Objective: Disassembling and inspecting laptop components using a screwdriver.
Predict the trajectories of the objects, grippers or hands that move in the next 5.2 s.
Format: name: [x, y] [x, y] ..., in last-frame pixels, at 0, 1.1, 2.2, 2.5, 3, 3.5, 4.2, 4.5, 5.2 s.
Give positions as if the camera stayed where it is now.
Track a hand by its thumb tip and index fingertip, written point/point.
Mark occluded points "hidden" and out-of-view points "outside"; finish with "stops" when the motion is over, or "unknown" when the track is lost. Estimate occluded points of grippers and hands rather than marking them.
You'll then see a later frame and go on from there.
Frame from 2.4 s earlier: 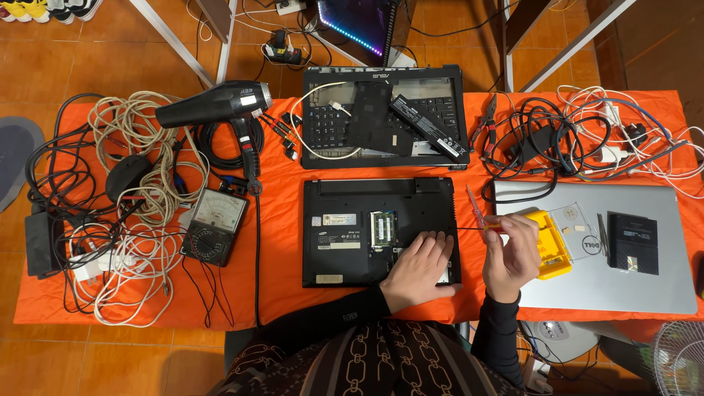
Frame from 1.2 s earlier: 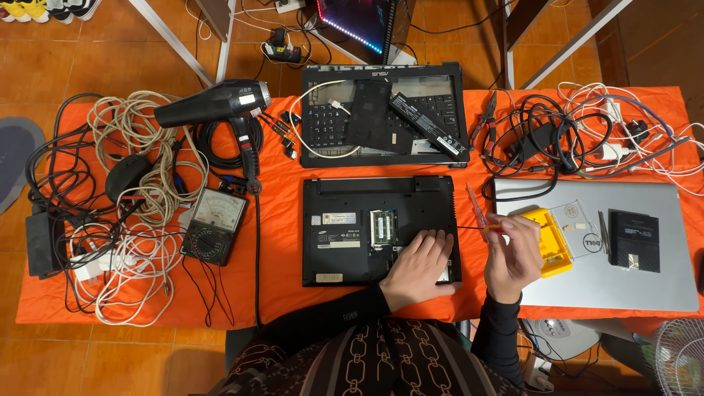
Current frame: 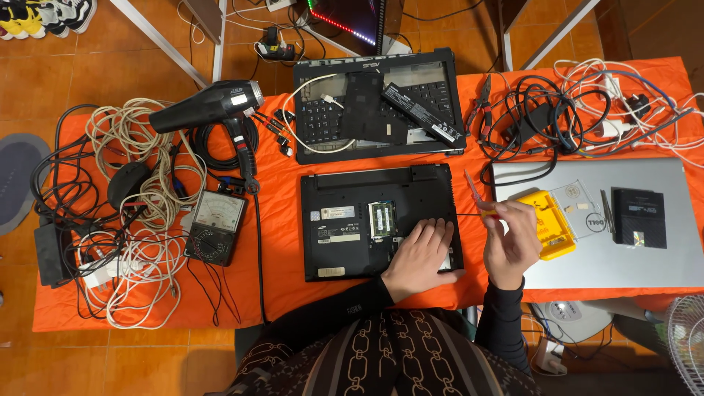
red and yellow screwdriver: [487, 213] [643, 253] [627, 242] [626, 242] [629, 250] [621, 244] [601, 242] [572, 223] [512, 200]
left hand: [464, 274]/[446, 222] [448, 265]/[437, 223] [379, 244]/[365, 227] [375, 247]/[358, 221] [373, 252]/[358, 224] [371, 251]/[358, 228] [373, 248]/[361, 228] [373, 243]/[362, 225] [371, 248]/[359, 230]
right hand: [487, 214]/[497, 203] [671, 272]/[682, 271] [647, 251]/[657, 253] [651, 252]/[660, 255] [663, 278]/[638, 268] [662, 265]/[635, 254] [641, 260]/[647, 251] [600, 228]/[603, 229] [547, 200]/[548, 199]

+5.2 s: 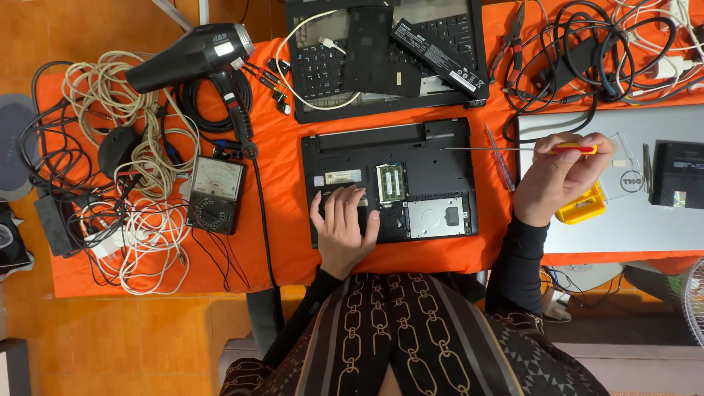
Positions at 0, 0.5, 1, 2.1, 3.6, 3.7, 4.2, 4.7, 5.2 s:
red and yellow screwdriver: [533, 150] [532, 151] [532, 150] [530, 145] [547, 140] [546, 141] [543, 138] [533, 140] [537, 140]
left hand: [372, 210]/[358, 191] [372, 208]/[357, 189] [376, 207]/[353, 181] [373, 199]/[340, 171] [313, 111]/[303, 91] [312, 110]/[304, 90] [320, 111]/[313, 92] stops
right hand: [577, 150]/[578, 147] [572, 152]/[575, 149] [573, 149]/[574, 147] [568, 141]/[571, 138] [590, 131]/[589, 126] [591, 131]/[593, 121] [591, 128]/[588, 124] [575, 127]/[575, 122] [584, 130]/[583, 124]

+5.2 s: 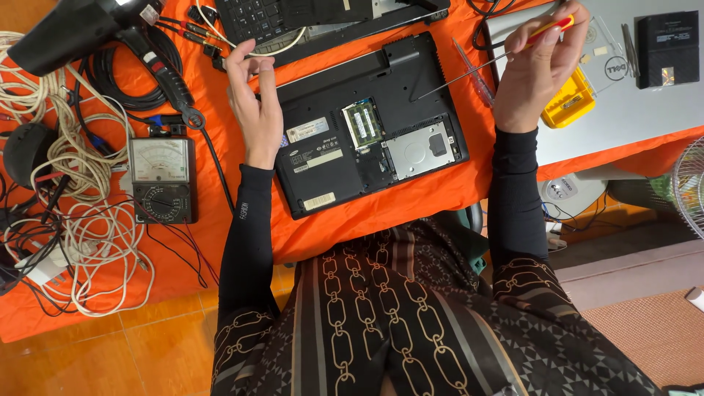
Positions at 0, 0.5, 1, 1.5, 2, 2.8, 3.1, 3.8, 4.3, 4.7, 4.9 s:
red and yellow screwdriver: [506, 54] [506, 46] [504, 46] [504, 47] [504, 49] [498, 51] [484, 42] [436, 36] [436, 30] [435, 39] [436, 43]
left hand: [264, 65]/[254, 45] [266, 65]/[256, 47] [268, 66]/[259, 48] [268, 65]/[259, 47] [268, 64]/[258, 45] [268, 65]/[257, 46] [266, 65]/[258, 46] [264, 66]/[259, 51] [269, 67]/[269, 64] stops
right hand: [554, 29]/[551, 24] [555, 26]/[554, 22] [548, 26]/[548, 23] [546, 26]/[547, 23] [546, 29]/[546, 26] [536, 34]/[540, 27] [498, 34]/[508, 16] [434, 29]/outside [427, 33]/outside [436, 28]/outside [431, 35]/[444, 5]

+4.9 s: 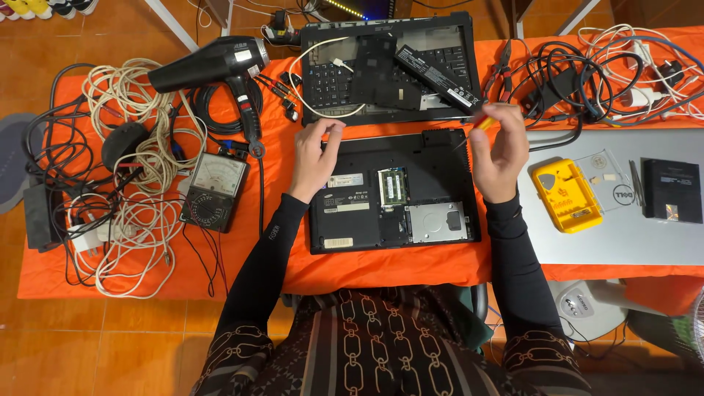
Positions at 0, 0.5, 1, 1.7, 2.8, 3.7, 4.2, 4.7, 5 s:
right hand: [471, 129]/[484, 111] [488, 123]/[489, 102] [484, 124]/[489, 104] [486, 123]/[495, 101] [485, 125]/[494, 103] [459, 140]/[479, 124] [463, 136]/[480, 121] [466, 134]/[478, 124] [475, 130]/[477, 116]

